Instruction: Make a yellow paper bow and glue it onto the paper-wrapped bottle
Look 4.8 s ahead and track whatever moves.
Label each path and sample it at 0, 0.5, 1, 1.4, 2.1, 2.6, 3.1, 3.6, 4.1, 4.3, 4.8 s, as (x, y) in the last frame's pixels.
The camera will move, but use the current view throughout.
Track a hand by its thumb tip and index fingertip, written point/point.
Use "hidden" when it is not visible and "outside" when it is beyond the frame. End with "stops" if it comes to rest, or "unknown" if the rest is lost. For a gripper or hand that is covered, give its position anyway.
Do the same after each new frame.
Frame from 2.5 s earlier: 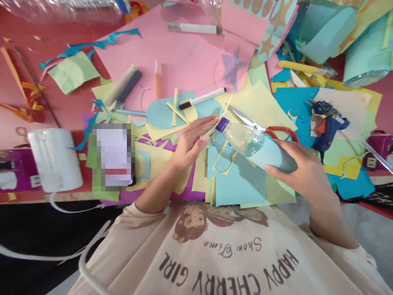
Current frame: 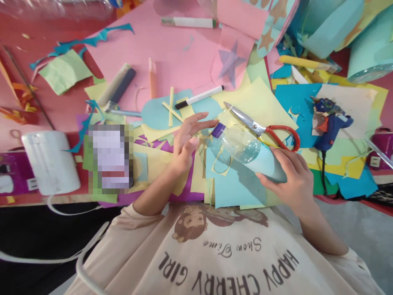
plastic bottle wrapped in light blue paper: (252, 152) (255, 150) (255, 153) (246, 162) (240, 167) (240, 167) (244, 134) (223, 104) (222, 103) (218, 106) (235, 96)
yellow paper oval cutout: (187, 111) (187, 111) (187, 111) (187, 111) (187, 111) (187, 111) (187, 111) (187, 111) (187, 111) (185, 108) (175, 113)
scissors with red and yellow handles: (262, 130) (262, 130) (262, 130) (262, 130) (262, 130) (262, 130) (262, 130) (258, 127) (274, 119) stops
left hand: (194, 140)/(205, 115) (196, 140)/(217, 126) (199, 151)/(217, 121) (193, 159)/(221, 113) (182, 149)/(214, 102) (186, 144)/(213, 104) (217, 141)/(222, 131) (196, 123)/(193, 109) (194, 119)/(194, 109) (191, 115)/(192, 118) (164, 110)/(167, 111)
right hand: (260, 169)/(270, 148) (261, 168)/(272, 146) (259, 171)/(270, 148) (253, 176)/(260, 155) (249, 179)/(253, 160) (251, 179)/(253, 159) (257, 136)/(234, 131) (252, 128)/(249, 123) (238, 134)/(254, 86) (226, 139)/(239, 91) (247, 135)/(259, 100)

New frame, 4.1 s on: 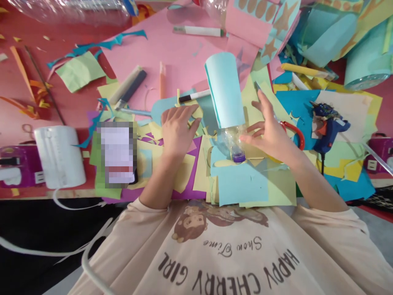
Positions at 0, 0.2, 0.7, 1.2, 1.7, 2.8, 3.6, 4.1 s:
plastic bottle wrapped in light blue paper: (227, 105) (223, 108) (239, 98) (231, 114) (239, 124) (225, 68) stops
yellow paper oval cutout: (196, 111) (194, 108) (187, 112) (195, 116) (205, 120) (228, 139) (240, 125) (237, 128)
white marker with black cap: (199, 95) (199, 95) (208, 104) (207, 103) (192, 94) stops
left hand: (200, 120)/(200, 110) (197, 115)/(198, 118) (175, 109)/(176, 111) (185, 113)/(186, 116) (197, 112)/(192, 121) (208, 142)/(218, 145) (228, 130)/(231, 118) (229, 133)/(228, 117)
right hand: (242, 135)/(258, 90) (230, 139)/(244, 94) (250, 136)/(262, 103) (238, 148)/(232, 119) (239, 155)/(240, 130) (247, 116)/(235, 117) (241, 125)/(242, 113) (237, 128)/(240, 119)

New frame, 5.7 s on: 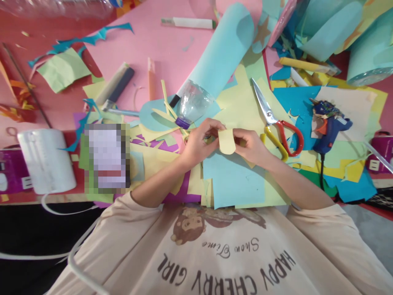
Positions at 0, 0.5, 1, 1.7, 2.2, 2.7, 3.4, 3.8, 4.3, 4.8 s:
yellow paper oval cutout: (227, 141) (222, 134) (222, 134) (226, 133) (226, 134) (226, 137) (227, 127) (220, 136) (224, 129) (228, 138)
left hand: (226, 138)/(222, 133) (224, 132)/(214, 133) (221, 129)/(213, 133) (222, 130)/(217, 140) (225, 135)/(216, 144) (227, 135)/(214, 146) (229, 142)/(223, 138) (221, 126)/(213, 133) (218, 126)/(218, 127) (222, 139)/(224, 129)
right hand: (220, 145)/(236, 148) (221, 144)/(237, 149) (219, 149)/(232, 149) (227, 135)/(238, 142) (225, 136)/(237, 144) (226, 137)/(237, 146) (230, 139)/(231, 140) (224, 148)/(223, 140) (226, 143)/(223, 134) (231, 135)/(231, 137)

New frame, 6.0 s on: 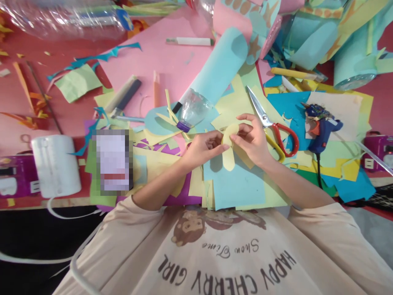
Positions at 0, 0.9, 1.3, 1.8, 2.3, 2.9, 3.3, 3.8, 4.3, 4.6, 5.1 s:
left hand: (231, 147)/(222, 145) (231, 145)/(225, 152) (232, 146)/(217, 156) (232, 145)/(218, 154) (231, 143)/(218, 154) (228, 143)/(221, 154) (225, 143)/(211, 151) (227, 142)/(213, 152) (227, 140)/(217, 153) stops
right hand: (230, 136)/(238, 120) (232, 130)/(238, 138) (233, 128)/(239, 138) (233, 127)/(238, 138) (234, 127)/(238, 138) (233, 129)/(238, 139) (233, 130)/(239, 139) (224, 140)/(235, 145) (222, 144)/(237, 145) (225, 140)/(238, 146) (225, 140)/(235, 145)

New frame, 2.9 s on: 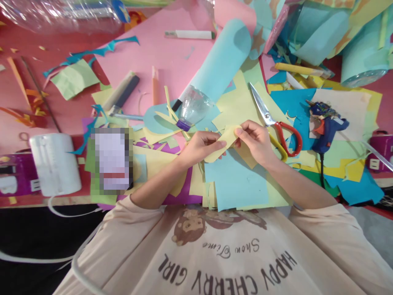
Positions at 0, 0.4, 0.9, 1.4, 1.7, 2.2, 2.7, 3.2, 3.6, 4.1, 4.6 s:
yellow paper oval cutout: (224, 143) (225, 144) (227, 139) (227, 140) (228, 140) (226, 139) (228, 135) (228, 136) (228, 136) (226, 139) (226, 143)
left hand: (229, 143)/(222, 153) (227, 142)/(212, 150) (228, 141)/(214, 151) (228, 139)/(218, 153) (230, 139)/(220, 151) (229, 138)/(218, 151) (226, 139)/(218, 132) (225, 139)/(218, 131) (225, 139)/(220, 124) (224, 138)/(220, 128) (222, 139)/(218, 137)
right hand: (235, 129)/(240, 138) (235, 129)/(241, 138) (226, 139)/(237, 145) (223, 144)/(239, 144) (226, 140)/(239, 145) (226, 139)/(236, 145) (228, 137)/(239, 142) (227, 138)/(239, 141) (227, 138)/(238, 142) (223, 144)/(236, 144) (223, 144)/(235, 144)

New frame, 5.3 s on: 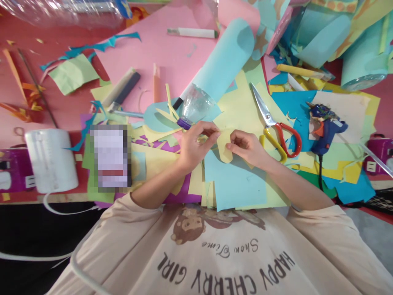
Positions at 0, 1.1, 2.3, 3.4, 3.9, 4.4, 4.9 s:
yellow paper oval cutout: (225, 145) (226, 145) (231, 144) (229, 142) (228, 135) (229, 135) (228, 138)
left hand: (218, 133)/(216, 132) (220, 135)/(218, 134) (228, 142)/(232, 140) (221, 140)/(233, 140) (226, 141)/(222, 125) (225, 139)/(216, 126) (228, 139)/(218, 150)
right hand: (222, 148)/(234, 147) (222, 147)/(236, 147) (231, 140)/(241, 145) (228, 140)/(238, 143) stops

